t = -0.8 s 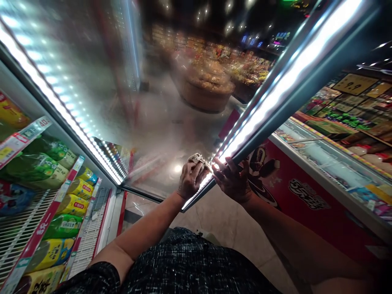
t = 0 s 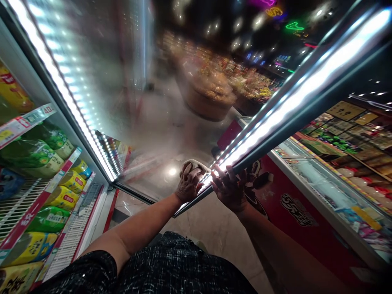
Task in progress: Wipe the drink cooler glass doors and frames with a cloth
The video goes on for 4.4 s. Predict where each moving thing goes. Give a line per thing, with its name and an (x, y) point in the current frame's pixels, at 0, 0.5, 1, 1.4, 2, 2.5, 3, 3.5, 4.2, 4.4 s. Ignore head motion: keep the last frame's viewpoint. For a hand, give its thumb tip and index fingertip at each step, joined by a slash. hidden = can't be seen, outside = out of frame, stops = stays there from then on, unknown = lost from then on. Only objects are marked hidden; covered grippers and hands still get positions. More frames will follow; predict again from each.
beige cleaning cloth: (195, 171) (194, 170) (190, 171) (186, 167) (179, 161) (173, 162) (166, 160) (155, 154) (150, 153) (148, 155)
left hand: (202, 184)/(204, 173) (196, 178)/(202, 171) (195, 180)/(200, 172) (190, 174)/(193, 163) (183, 171)/(185, 160) (179, 170)/(178, 158) (172, 169)/(171, 158) (161, 163)/(159, 152) (155, 161)/(152, 150) (153, 161)/(154, 152)
right hand: (211, 181)/(211, 174) (212, 179)/(212, 172) (213, 180)/(211, 172) (213, 179)/(212, 171) (212, 179)/(212, 171) (211, 179)/(212, 169) (197, 178)/(196, 163) (192, 175)/(194, 161) stops

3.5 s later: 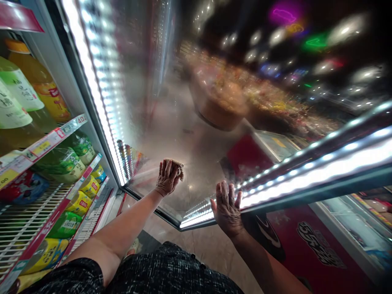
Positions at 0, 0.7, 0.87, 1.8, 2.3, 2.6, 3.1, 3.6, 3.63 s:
beige cleaning cloth: (173, 169) (168, 167) (166, 169) (158, 165) (152, 159) (149, 160) (147, 156) (142, 156) (140, 156)
left hand: (177, 178)/(179, 168) (172, 176)/(172, 166) (170, 175)/(172, 167) (158, 170)/(162, 162) (157, 166)/(156, 158) (155, 164)/(155, 157) (153, 163)/(151, 153) (148, 160)/(146, 150) (147, 160)/(145, 150)
right hand: (212, 198)/(218, 185) (212, 198)/(219, 186) (212, 197)/(218, 185) (210, 197)/(219, 185) (204, 195)/(217, 184) stops

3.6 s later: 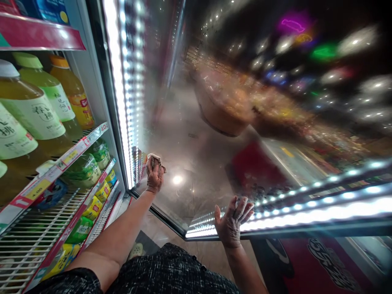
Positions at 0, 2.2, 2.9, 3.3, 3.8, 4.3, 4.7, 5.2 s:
beige cleaning cloth: (155, 163) hidden (134, 143) (138, 143) (140, 144) (143, 147) (148, 149) (154, 154)

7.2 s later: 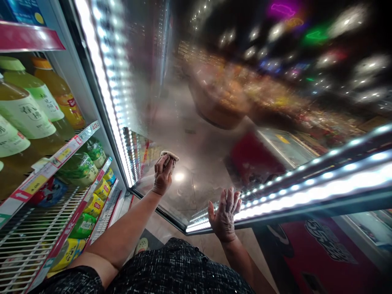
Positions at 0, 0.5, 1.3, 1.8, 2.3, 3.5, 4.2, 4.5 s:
beige cleaning cloth: (168, 160) (172, 161) (183, 167) (189, 168) (202, 175) (222, 185) (236, 183) (238, 185)
glass cooler door with LED strips: (207, 120) (208, 121) (211, 123) (213, 124) (216, 126) (229, 127) (231, 124) (227, 119)
left hand: (168, 166)/(171, 157) (174, 170)/(178, 162) (185, 177)/(190, 168) (191, 180)/(197, 171) (201, 185)/(209, 177) (218, 193)/(230, 188) (235, 198)/(247, 192) (238, 199)/(251, 193)
right hand: (210, 201)/(224, 191) (211, 203)/(225, 193) (216, 207)/(229, 197) (221, 210)/(238, 202) (223, 214)/(248, 209) (227, 208)/(248, 198) (234, 207)/(261, 200) (237, 207)/(261, 199)

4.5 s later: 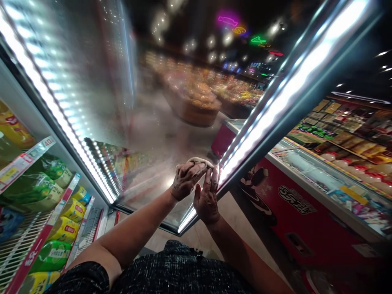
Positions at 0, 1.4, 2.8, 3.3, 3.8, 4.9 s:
beige cleaning cloth: (197, 167) (182, 161) (148, 147) (151, 152) (138, 147) (121, 143)
glass cooler door with LED strips: (171, 112) (172, 111) (164, 113) (161, 113) (160, 113) (155, 114)
left hand: (200, 178)/(207, 170) (181, 170)/(188, 163) (149, 158)/(153, 150) (151, 159)/(153, 151) (142, 158)/(144, 149) (125, 151)/(127, 143)
right hand: (199, 185)/(210, 170) (192, 172)/(209, 161) (174, 170)/(177, 155) (173, 169)/(178, 155) (172, 169)/(179, 155) (166, 164)/(172, 148)

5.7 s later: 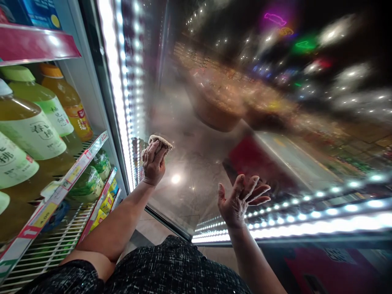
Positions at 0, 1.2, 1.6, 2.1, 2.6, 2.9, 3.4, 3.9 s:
beige cleaning cloth: (159, 146) (133, 136) (135, 137) (133, 131) (139, 129) (135, 126) (145, 129) (150, 129)
left hand: (161, 154)/(165, 147) (136, 143)/(137, 133) (138, 144)/(140, 135) (135, 137)/(138, 128) (141, 134)/(142, 126) (138, 133)/(140, 124) (147, 136)/(150, 131) (152, 137)/(157, 132)

